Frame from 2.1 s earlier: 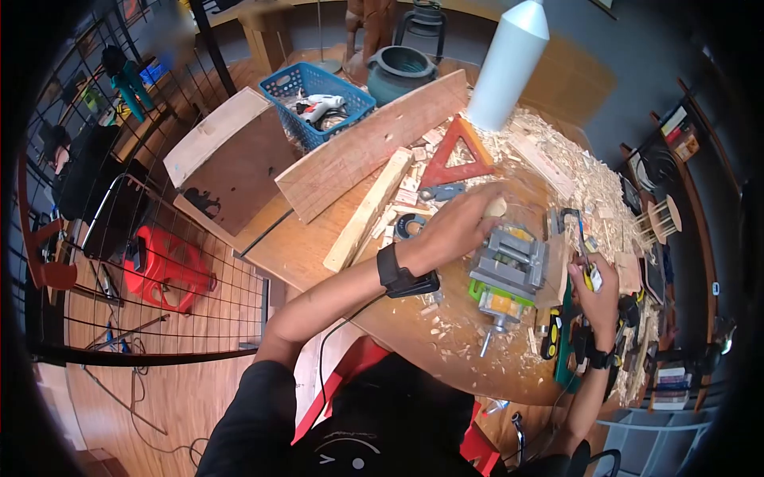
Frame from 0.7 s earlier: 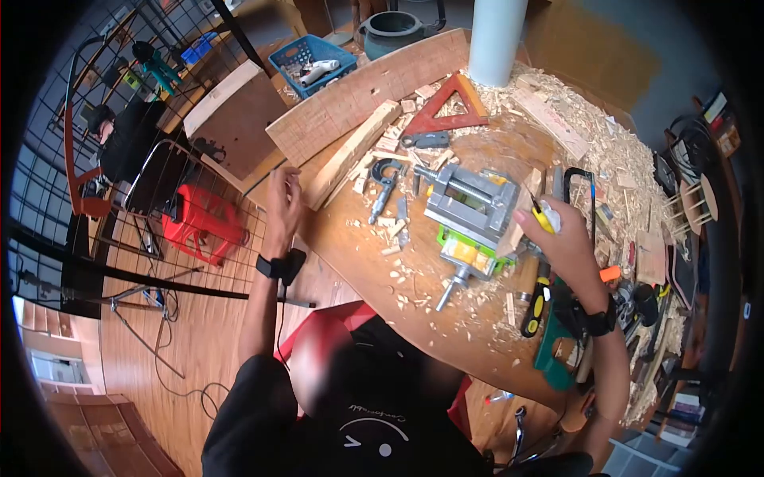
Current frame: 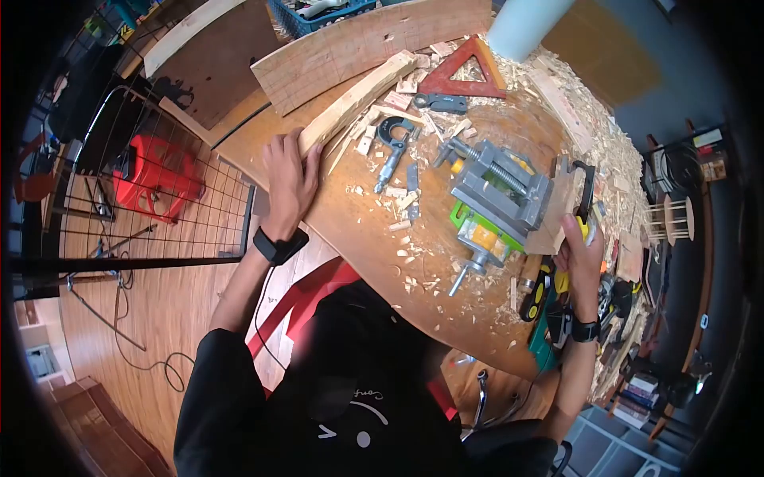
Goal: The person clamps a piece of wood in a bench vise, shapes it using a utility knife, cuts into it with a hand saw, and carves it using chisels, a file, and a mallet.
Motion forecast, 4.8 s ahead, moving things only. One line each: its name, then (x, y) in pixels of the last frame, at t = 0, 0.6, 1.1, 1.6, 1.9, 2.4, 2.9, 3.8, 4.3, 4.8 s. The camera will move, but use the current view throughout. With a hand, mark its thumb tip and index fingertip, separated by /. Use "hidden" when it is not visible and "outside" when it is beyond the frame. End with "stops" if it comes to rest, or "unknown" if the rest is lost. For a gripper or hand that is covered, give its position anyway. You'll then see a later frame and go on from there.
yellow utility knife with white wrapping: (585, 228) (584, 226) (611, 271) (585, 236) (577, 214) (575, 217) (575, 223) (584, 252) (599, 237) (604, 251)
small pale wood block: hidden hidden (406, 192) (520, 171) (541, 163) (534, 167) (530, 174) (548, 201) (558, 188) (572, 218)
left hand: (318, 147)/(302, 128) (378, 209)/(395, 190) (396, 200)/(410, 190) (510, 171)/(532, 161) (541, 172)/(555, 167) (533, 176)/(546, 168) (527, 179)/(544, 171) (540, 202)/(568, 191) (554, 202)/(571, 187) (562, 219)/(567, 210)
right hand: (562, 214)/(565, 228) (563, 215)/(563, 234) (594, 263)/(600, 257) (583, 257)/(601, 235) (583, 233)/(598, 215) (581, 234)/(596, 225) (579, 240)/(594, 223) (572, 267)/(596, 253) (584, 256)/(611, 248) (591, 275)/(619, 268)

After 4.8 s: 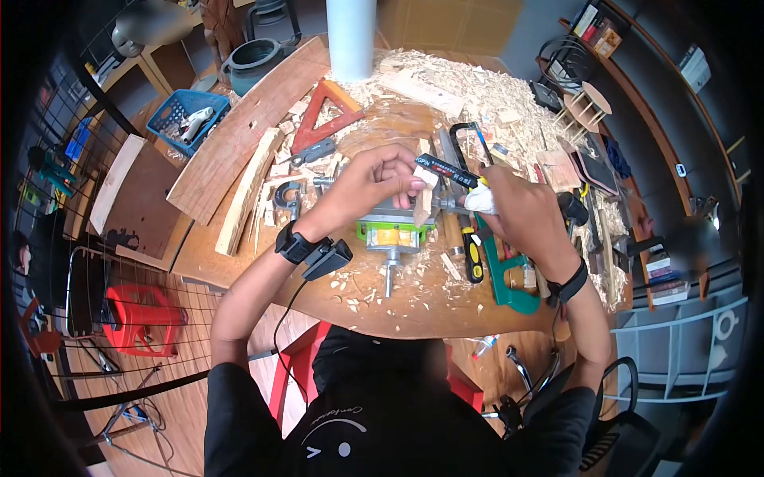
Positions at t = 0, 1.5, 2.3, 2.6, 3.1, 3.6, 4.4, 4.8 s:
yellow utility knife with white wrapping: (473, 182) (462, 194) (492, 214) (498, 229) (489, 243) (484, 251) stops
small pale wood block: (425, 178) (426, 185) (311, 222) (291, 236) hidden hidden hidden hidden
left hand: (415, 184)/(419, 174) (420, 194)/(439, 173) (310, 233)/(320, 207) (290, 245)/(294, 228) (268, 229)/(264, 244) (264, 223)/(259, 248) (272, 246)/(283, 253) (264, 256)/(267, 258)
right hand: (480, 209)/(494, 186) (488, 203)/(484, 197) (486, 237)/(498, 203) (492, 243)/(498, 222) (482, 251)/(496, 240) (478, 259)/(492, 250) stops

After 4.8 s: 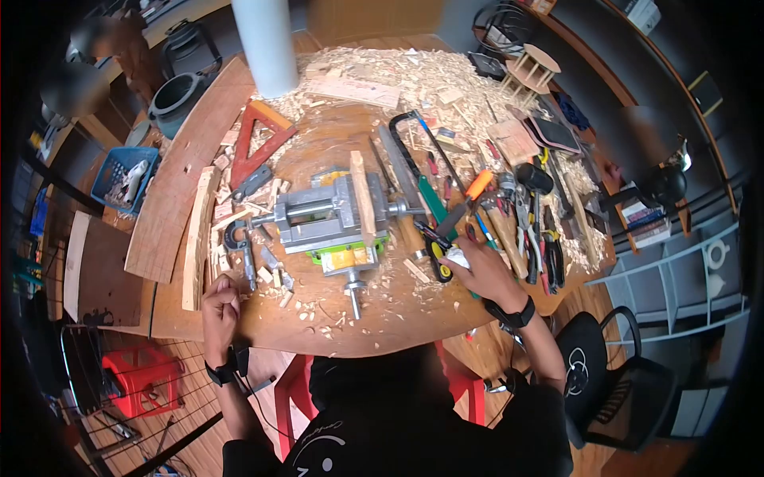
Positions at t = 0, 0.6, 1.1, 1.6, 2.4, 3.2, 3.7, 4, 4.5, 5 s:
yellow utility knife with white wrapping: (450, 248) (450, 250) (451, 249) (450, 249) (450, 249) (449, 251) (449, 254) (450, 254) (463, 218) (370, 55)
left hand: (227, 305)/(231, 308) (233, 299)/(235, 310) (241, 292)/(244, 305) (238, 288)/(245, 300) (242, 296)/(247, 312) (257, 305)/(262, 308) (266, 305)/(271, 303) stops
right hand: (443, 262)/(457, 246) (444, 265)/(458, 251) (446, 265)/(459, 254) (446, 264)/(459, 254) (445, 265)/(458, 252) (446, 269)/(455, 249) (443, 268)/(454, 249) (443, 267)/(455, 251) (455, 227)/(470, 217) (360, 62)/(373, 65)

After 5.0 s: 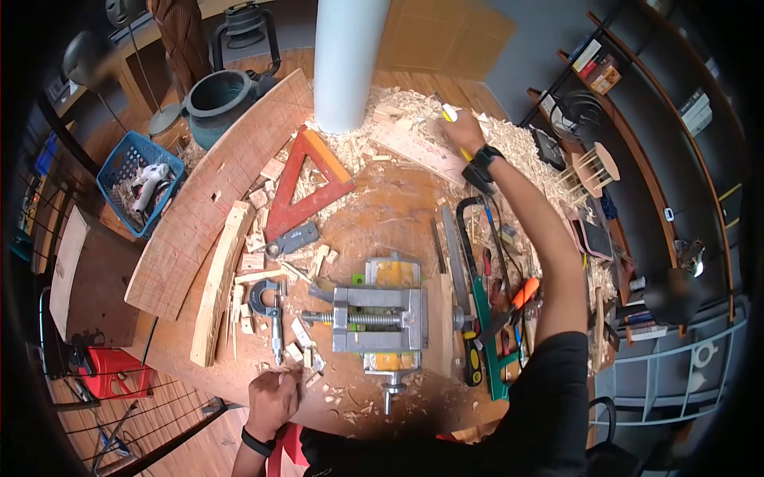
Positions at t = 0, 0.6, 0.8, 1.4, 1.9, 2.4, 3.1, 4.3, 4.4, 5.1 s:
yellow utility knife with white wrapping: (449, 116) (474, 130) (490, 135) (506, 266) (495, 301) (478, 328) (476, 317) (469, 274) stops
short flat wood strip: hidden hidden hidden (449, 288) (412, 307) (401, 318) (433, 311) hidden hidden hidden
left hand: (291, 382)/(294, 380) (288, 379)/(292, 374) (290, 377)/(294, 375) (334, 384)/(327, 351) (402, 339)/(407, 301) (381, 342)/(398, 309) (414, 337)/(416, 308) (448, 358)/(448, 260) (444, 359)/(444, 262) (426, 369)/(451, 269)
right hand: (437, 122)/(448, 127) (456, 129)/(460, 134) (471, 138)/(472, 141) (471, 301)/(469, 261) (475, 331)/(487, 294) (480, 351)/(488, 325) (489, 329)/(492, 309) (481, 280)/(487, 265) (485, 279)/(489, 269) (486, 276)/(490, 270)

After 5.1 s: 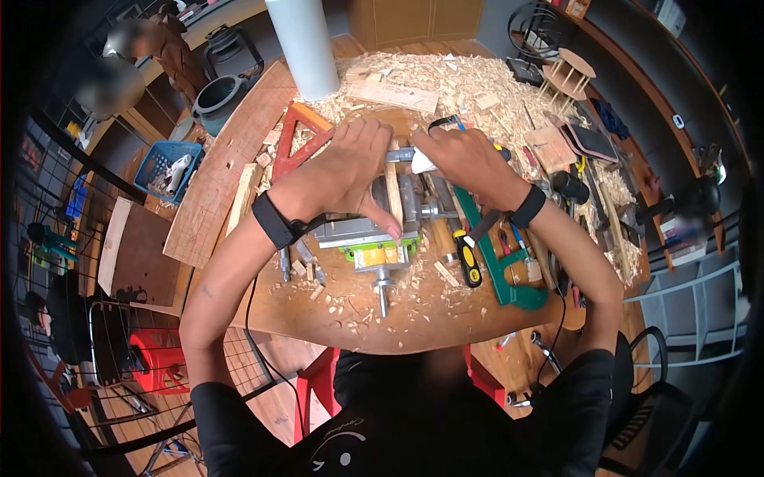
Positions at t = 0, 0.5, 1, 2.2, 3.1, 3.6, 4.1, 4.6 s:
right hand: (434, 154)/(428, 144) (410, 182)/(434, 148) (407, 183)/(432, 150) (400, 187)/(428, 150) stops

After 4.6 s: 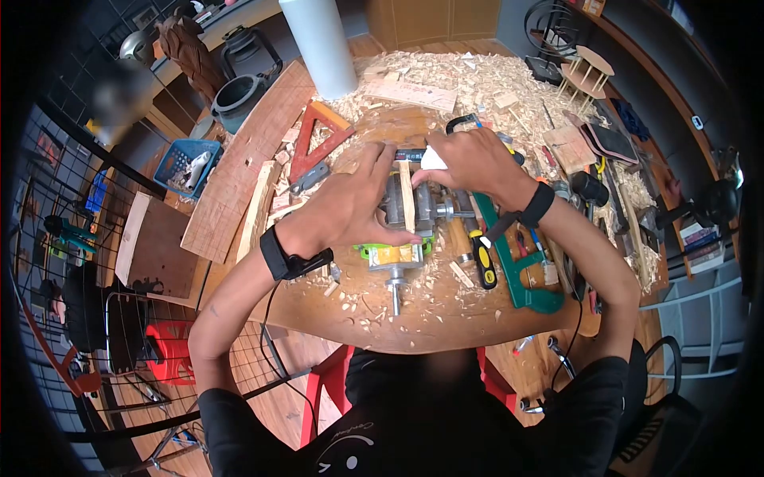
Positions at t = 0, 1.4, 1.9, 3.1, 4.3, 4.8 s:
short flat wood strip: hidden hidden hidden (348, 246) (306, 322) (306, 322)

